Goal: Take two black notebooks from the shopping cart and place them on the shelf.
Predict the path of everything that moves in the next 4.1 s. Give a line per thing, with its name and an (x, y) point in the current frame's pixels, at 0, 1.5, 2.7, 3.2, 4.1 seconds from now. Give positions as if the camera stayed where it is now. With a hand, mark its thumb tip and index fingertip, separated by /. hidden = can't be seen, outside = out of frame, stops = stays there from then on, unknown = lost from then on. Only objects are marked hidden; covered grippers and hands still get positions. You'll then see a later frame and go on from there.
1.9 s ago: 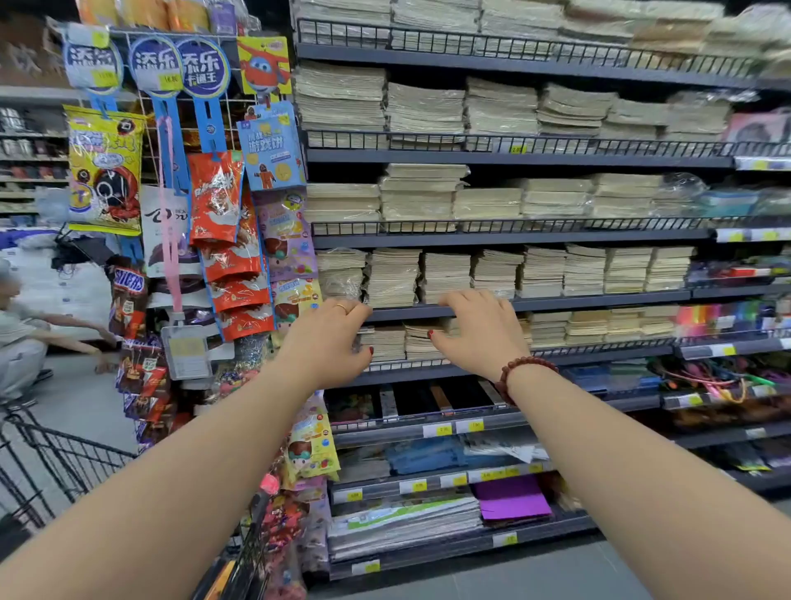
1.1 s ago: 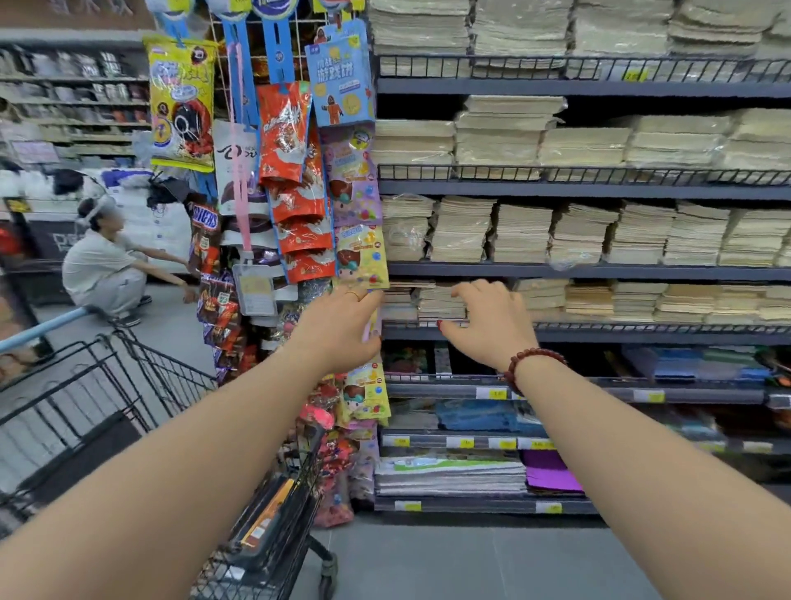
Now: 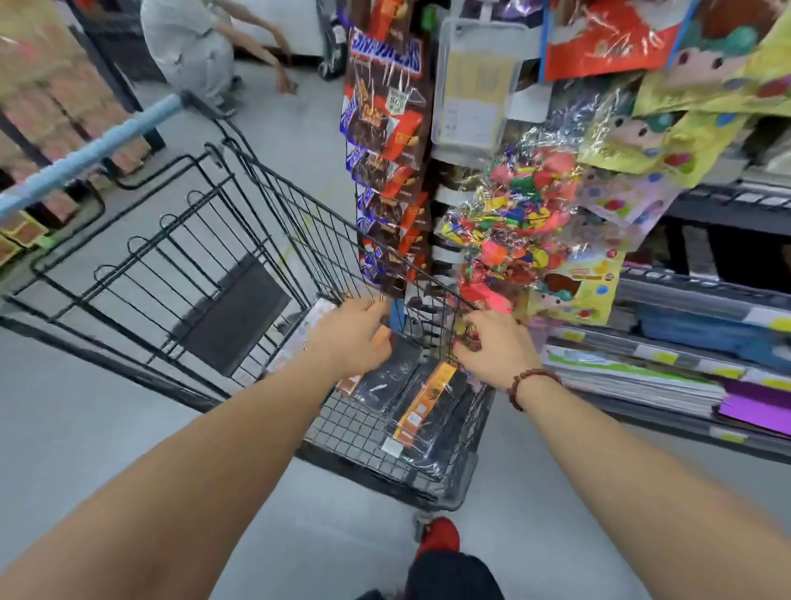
small black notebook with orange band: (428, 406) (413, 379) (373, 366) (427, 307) outside
small black notebook with orange band: hidden hidden (435, 389) (531, 347) outside
left hand: (388, 338)/(384, 308) (390, 379)/(391, 383) (362, 355)/(358, 369) (417, 283)/(415, 303) outside
right hand: (454, 342)/(462, 320) (419, 391)/(420, 388) (451, 404)/(450, 404) (554, 376)/(544, 368) outside

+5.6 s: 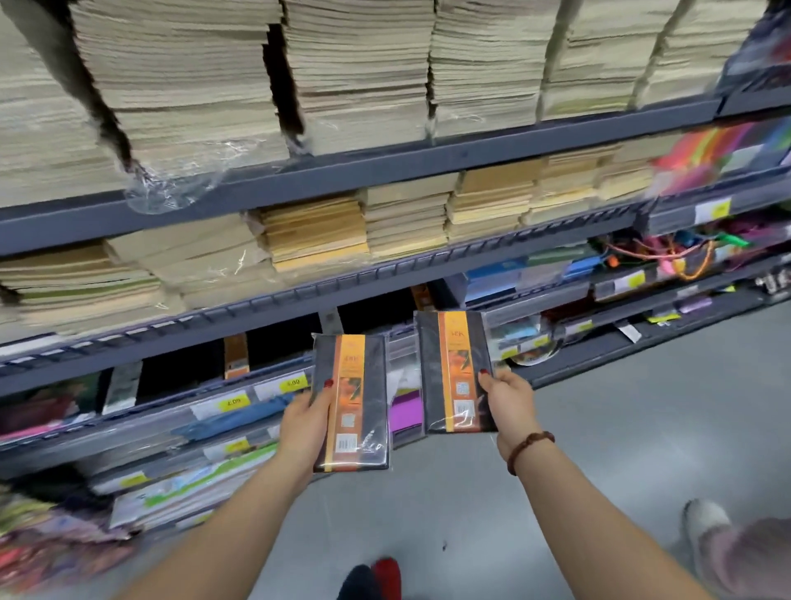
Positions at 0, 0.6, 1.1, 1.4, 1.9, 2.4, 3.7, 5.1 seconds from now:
small black notebook with orange band: (351, 402) (375, 364) (391, 358) (392, 353) (388, 341) (411, 328) (425, 299) hidden
small black notebook with orange band: (455, 371) (440, 326) (434, 321) (434, 313) (427, 299) (437, 297) hidden hidden
left hand: (338, 384)/(351, 400) (362, 351)/(370, 367) (376, 350)/(387, 360) (376, 342)/(390, 350) (374, 331)/(386, 339) (399, 318)/(406, 328) (420, 318)/(404, 299) unknown
right hand: (482, 376)/(475, 379) (458, 326)/(456, 328) (439, 326)/(457, 310) (439, 349)/(436, 320) (435, 317)/(427, 312) (439, 342)/(440, 321) (445, 316)/(441, 302) unknown

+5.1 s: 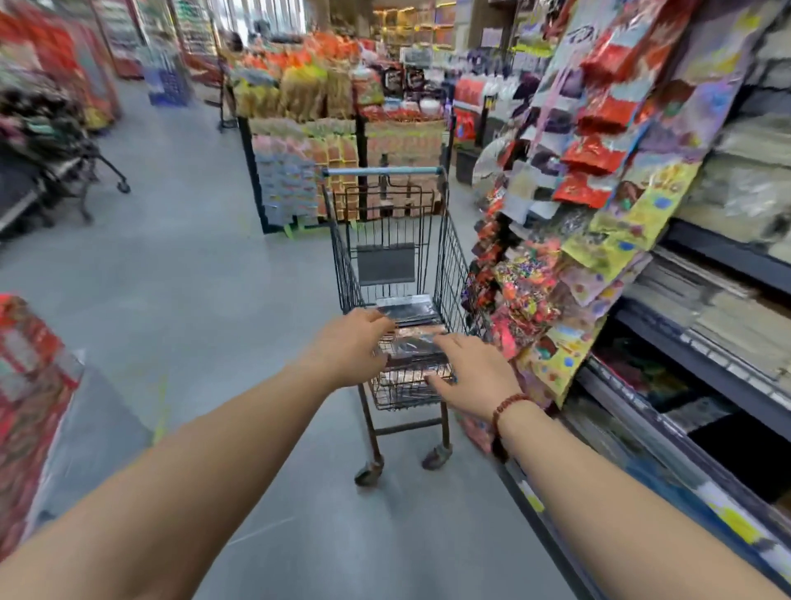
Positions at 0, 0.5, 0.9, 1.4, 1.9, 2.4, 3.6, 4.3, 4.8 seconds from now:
small black notebook with orange band: hidden (419, 373) (419, 373) (419, 373) (419, 373) (419, 373) (428, 349) (408, 341) (408, 339)
large black notebook with white 25K band: hidden (421, 393) (421, 393) (421, 393) (421, 393) (421, 393) (421, 393) (418, 385) (416, 378)
left hand: (387, 350)/(394, 319) (381, 278)/(384, 262) (361, 253)/(371, 241) (383, 252)/(395, 249) (422, 262)/(434, 264) (412, 309)/(428, 314) (427, 336)/(419, 339) (413, 334)/(408, 335) (412, 333)/(406, 332)
right hand: (426, 372)/(431, 332) (405, 297)/(409, 278) (384, 275)/(392, 263) (399, 281)/(413, 276) (433, 291)/(450, 294) (427, 331)/(438, 344) (429, 342)/(432, 347) (419, 370)/(438, 397) (429, 371)/(435, 384)

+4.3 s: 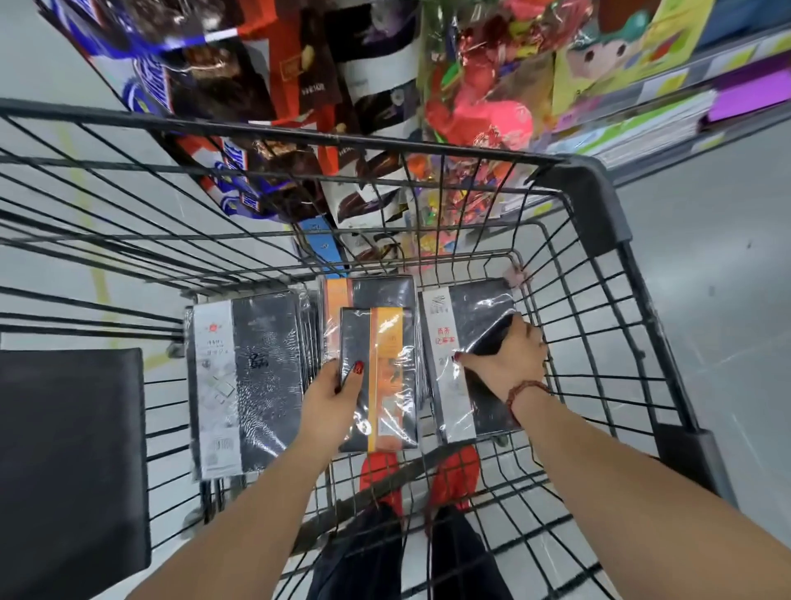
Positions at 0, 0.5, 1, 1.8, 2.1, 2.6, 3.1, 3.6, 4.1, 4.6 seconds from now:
small black notebook with orange band: (378, 380) (376, 381) (372, 384) (332, 418) (667, 441) hidden outside outside outside outside
large black notebook with white 25K band: (473, 359) (475, 365) (476, 373) (695, 431) outside hidden hidden outside outside outside
left hand: (358, 366)/(359, 380) (357, 368)/(355, 385) (352, 374)/(353, 383) (254, 379)/(285, 388) (603, 373)/(559, 419) unknown
right hand: (454, 356)/(512, 320) (484, 337)/(499, 326) (499, 366)/(510, 308) outside unknown

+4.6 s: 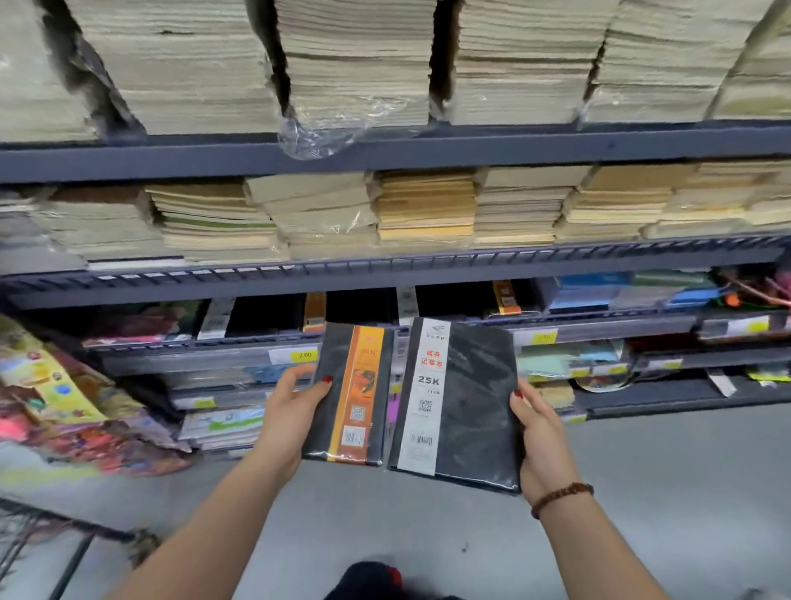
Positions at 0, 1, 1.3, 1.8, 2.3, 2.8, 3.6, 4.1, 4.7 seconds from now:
small black notebook with orange band: (351, 395) (380, 355) (376, 352) (368, 348) (371, 349) (415, 336) (513, 298) (516, 294) (522, 291)
large black notebook with white 25K band: (457, 405) (440, 328) (436, 329) (434, 306) (435, 298) (449, 299) stops
left hand: (328, 377)/(326, 368) (352, 355)/(347, 347) (351, 349)/(344, 339) (343, 344)/(337, 336) (346, 346)/(341, 337) (394, 331)/(388, 320) (505, 321)/(485, 290) (499, 306)/(490, 280) (460, 325)/(449, 302)
right hand: (511, 394)/(506, 373) (439, 344)/(463, 307) (431, 375)/(434, 340) (430, 334)/(426, 312) (427, 322)/(417, 309) (432, 355)/(433, 327) (522, 319)/(527, 296) (522, 309)/(523, 290) (505, 328)/(502, 302)

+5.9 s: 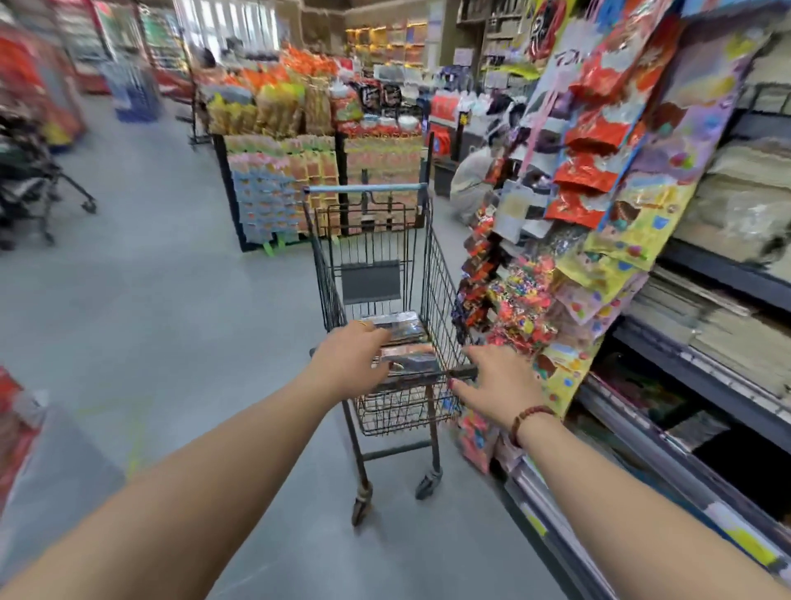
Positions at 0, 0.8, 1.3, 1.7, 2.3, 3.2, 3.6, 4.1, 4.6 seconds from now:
large black notebook with orange band: (408, 360) (408, 360) (408, 360) (408, 360) (408, 360) (412, 361) (412, 336) (400, 336) (399, 336)
large black notebook with orange band: hidden hidden hidden hidden hidden (397, 343) (402, 354) (409, 369) (410, 381)
left hand: (392, 357)/(391, 333) (358, 277)/(360, 267) (340, 261)/(350, 253) (372, 267)/(383, 265) (396, 301)/(406, 301) (392, 333)/(407, 333) (405, 327)/(407, 330) (397, 322)/(393, 327) (396, 323)/(392, 327)
right hand: (449, 375)/(460, 346) (383, 291)/(391, 279) (359, 281)/(373, 276) (388, 286)/(401, 283) (408, 319)/(418, 323) (414, 361)/(424, 368) (416, 335)/(425, 342) (414, 361)/(421, 377) (407, 373)/(412, 385)

